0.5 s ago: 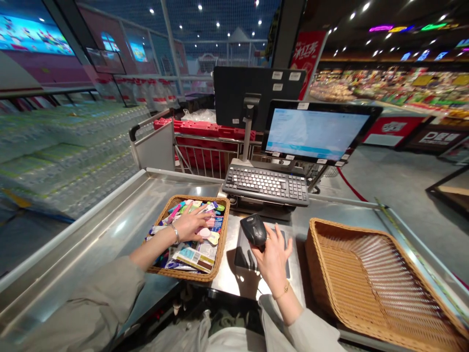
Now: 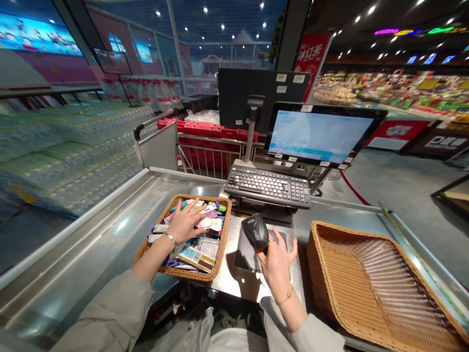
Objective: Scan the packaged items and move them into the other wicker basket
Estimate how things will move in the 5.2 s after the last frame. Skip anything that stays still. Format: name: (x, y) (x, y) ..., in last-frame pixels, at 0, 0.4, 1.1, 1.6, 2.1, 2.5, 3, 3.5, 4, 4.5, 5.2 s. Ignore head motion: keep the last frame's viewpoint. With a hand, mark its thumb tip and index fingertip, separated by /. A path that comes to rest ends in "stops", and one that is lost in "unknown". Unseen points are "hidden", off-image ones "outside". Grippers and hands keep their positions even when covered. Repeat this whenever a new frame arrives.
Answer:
black barcode scanner: (256, 233) (255, 233) (260, 233) (260, 235) (258, 236) (258, 236) (265, 237) (291, 239) (324, 248) (353, 258) (396, 283)
pink and cream flower-shaped pack: (211, 224) (214, 220) (234, 210) (239, 209) (239, 209) (239, 209) (245, 209) (264, 210) (287, 216) (308, 226) (333, 250)
left hand: (205, 228)/(207, 220) (208, 224)/(210, 216) (226, 215)/(226, 207) (232, 214)/(231, 207) (233, 214)/(232, 207) (233, 214)/(233, 207) (238, 214)/(239, 206) (260, 215)/(261, 205) (285, 220)/(286, 210) (310, 229)/(312, 218) (343, 248)/(350, 241)
right hand: (262, 245)/(261, 243) (260, 243)/(259, 242) (267, 246)/(265, 240) (268, 249)/(266, 243) (267, 251)/(264, 244) (267, 251)/(263, 244) (273, 250)/(271, 240) (298, 256)/(294, 247) (327, 261)/(326, 255) (352, 270)/(353, 265) (393, 290)/(395, 287)

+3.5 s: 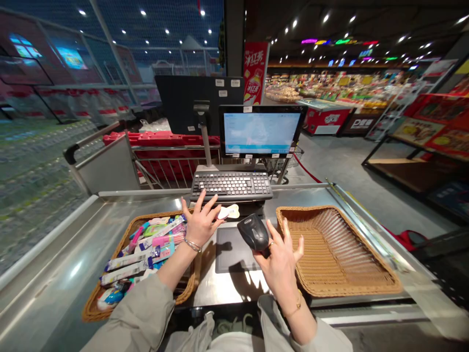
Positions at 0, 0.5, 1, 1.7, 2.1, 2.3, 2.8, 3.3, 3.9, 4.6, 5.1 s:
black barcode scanner: (254, 234) (282, 233) (305, 234) (337, 244) (349, 245) (350, 243) (319, 230) (276, 225) (235, 232) (213, 238) (213, 237)
pink and cream flower-shaped pack: (229, 212) (250, 212) (271, 216) (296, 231) (305, 232) (298, 239) stops
left hand: (224, 218)/(223, 209) (247, 217)/(247, 207) (270, 219)/(270, 208) (299, 228)/(303, 220) (306, 226)/(316, 216) (303, 225)/(310, 214) (277, 217)/(282, 207) (239, 222)/(242, 212) (190, 239)/(191, 226) (160, 243)/(161, 234) (160, 240)/(159, 242)
right hand: (261, 248)/(258, 240) (285, 244)/(285, 239) (305, 245)/(306, 240) (335, 251)/(337, 248) (345, 251)/(347, 253) (344, 248)/(345, 251) (313, 238)/(316, 239) (275, 234)/(279, 228) (237, 240)/(238, 234) (216, 246)/(217, 244) (216, 246)/(216, 242)

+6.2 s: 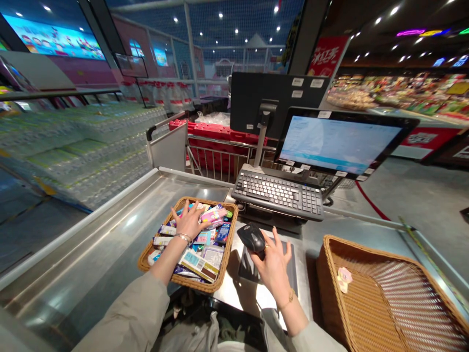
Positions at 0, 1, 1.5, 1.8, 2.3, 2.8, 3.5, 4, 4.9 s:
black barcode scanner: (252, 241) (259, 238) (270, 238) (272, 239) (272, 241) (273, 242) (292, 245) (317, 254) (379, 283)
pink and yellow oblong pack: (214, 214) (229, 209) (247, 211) (252, 213) (254, 215) (254, 215) (269, 218) (289, 225) (328, 246)
left hand: (210, 220)/(207, 210) (223, 216)/(221, 209) (240, 216)/(240, 208) (245, 218)/(246, 210) (248, 219)/(248, 211) (248, 219)/(249, 211) (263, 222)/(264, 214) (283, 229)/(285, 219) (329, 248)/(333, 238)
right hand: (255, 250)/(254, 242) (262, 247)/(262, 239) (271, 248)/(271, 242) (273, 250)/(274, 242) (275, 252)/(275, 245) (275, 254)/(275, 247) (293, 258)/(294, 252) (317, 268)/(318, 261) (374, 291)/(375, 283)

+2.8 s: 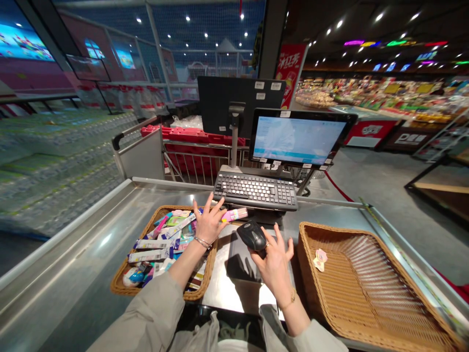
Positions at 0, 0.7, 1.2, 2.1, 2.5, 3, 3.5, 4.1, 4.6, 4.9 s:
black barcode scanner: (252, 238) (269, 238) (292, 242) (341, 257) (363, 268) (383, 279) (377, 271) (316, 242) (274, 230) (254, 230)
pink and yellow oblong pack: (234, 215) (248, 215) (266, 219) (301, 232) (315, 244) (329, 256) (318, 267) stops
left hand: (228, 220)/(228, 211) (242, 220)/(242, 212) (261, 223)/(261, 214) (301, 235)/(304, 225) (318, 244)/(322, 236) (331, 253)/(343, 243) (320, 247)/(324, 230) (279, 237)/(277, 216) (237, 232)/(233, 213) (211, 233)/(207, 216)
right hand: (255, 249)/(254, 242) (271, 250)/(272, 244) (292, 255)/(293, 248) (338, 265)/(340, 258) (359, 275)/(360, 272) (377, 285)/(379, 285) (371, 277)/(372, 277) (312, 251)/(313, 251) (271, 240)/(274, 239) (254, 239)/(257, 236)

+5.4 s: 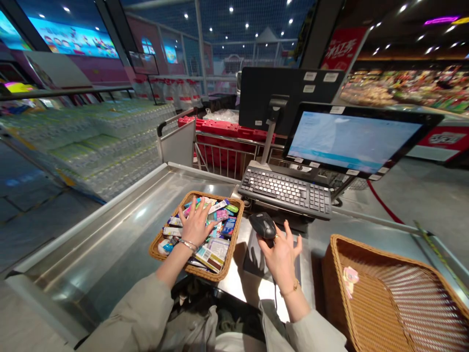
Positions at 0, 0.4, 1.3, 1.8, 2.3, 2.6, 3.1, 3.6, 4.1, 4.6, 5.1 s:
black barcode scanner: (263, 227) (255, 224) (255, 224) (258, 224) (265, 225) (269, 226) (274, 226) (276, 228) (280, 231) (282, 232) (289, 235)
long white toothbrush pack with blue end: (215, 207) (215, 207) (217, 213) (223, 209) (237, 206) (244, 207) (252, 209) (258, 209) (265, 211) (267, 211) (275, 213)
left hand: (215, 221)/(212, 205) (211, 215)/(209, 204) (210, 218)/(210, 213) (216, 215)/(215, 211) (229, 212)/(227, 209) (235, 212)/(234, 209) (242, 212)/(241, 211) (247, 213)/(247, 211) (253, 214)/(254, 212) (254, 215)/(255, 212) (260, 215)/(261, 213)
right hand: (264, 237)/(264, 231) (257, 234)/(258, 232) (256, 234)/(257, 229) (260, 235)/(260, 229) (266, 237)/(267, 230) (271, 237)/(272, 230) (277, 239)/(277, 232) (278, 240)/(278, 231) (283, 241)/(284, 233) (284, 243)/(284, 235) (291, 245)/(292, 237)

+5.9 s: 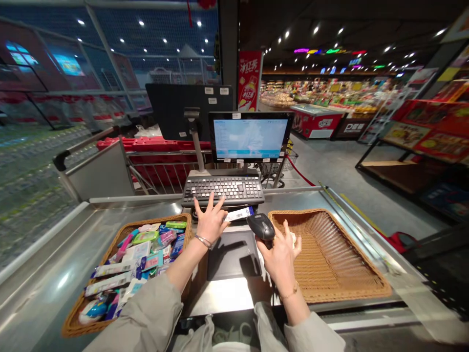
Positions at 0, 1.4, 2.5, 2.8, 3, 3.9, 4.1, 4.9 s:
black barcode scanner: (261, 229) (324, 236) (304, 231) (275, 224) (256, 224) (201, 239) (196, 241) (188, 247)
long white toothbrush pack with blue end: (238, 214) (276, 227) (305, 252) (314, 260) stops
left hand: (228, 220)/(227, 217) (269, 220)/(273, 217) (259, 227)/(263, 214) (237, 228)/(239, 214) (221, 231)/(222, 216) (153, 255)/(154, 239) (150, 260)/(152, 245) (134, 275)/(133, 260)
right hand: (261, 238)/(263, 231) (318, 242)/(318, 245) (297, 236)/(301, 240) (271, 232)/(274, 233) (253, 233)/(257, 231) (202, 248)/(205, 242) (197, 251)/(200, 246) (189, 258)/(192, 251)

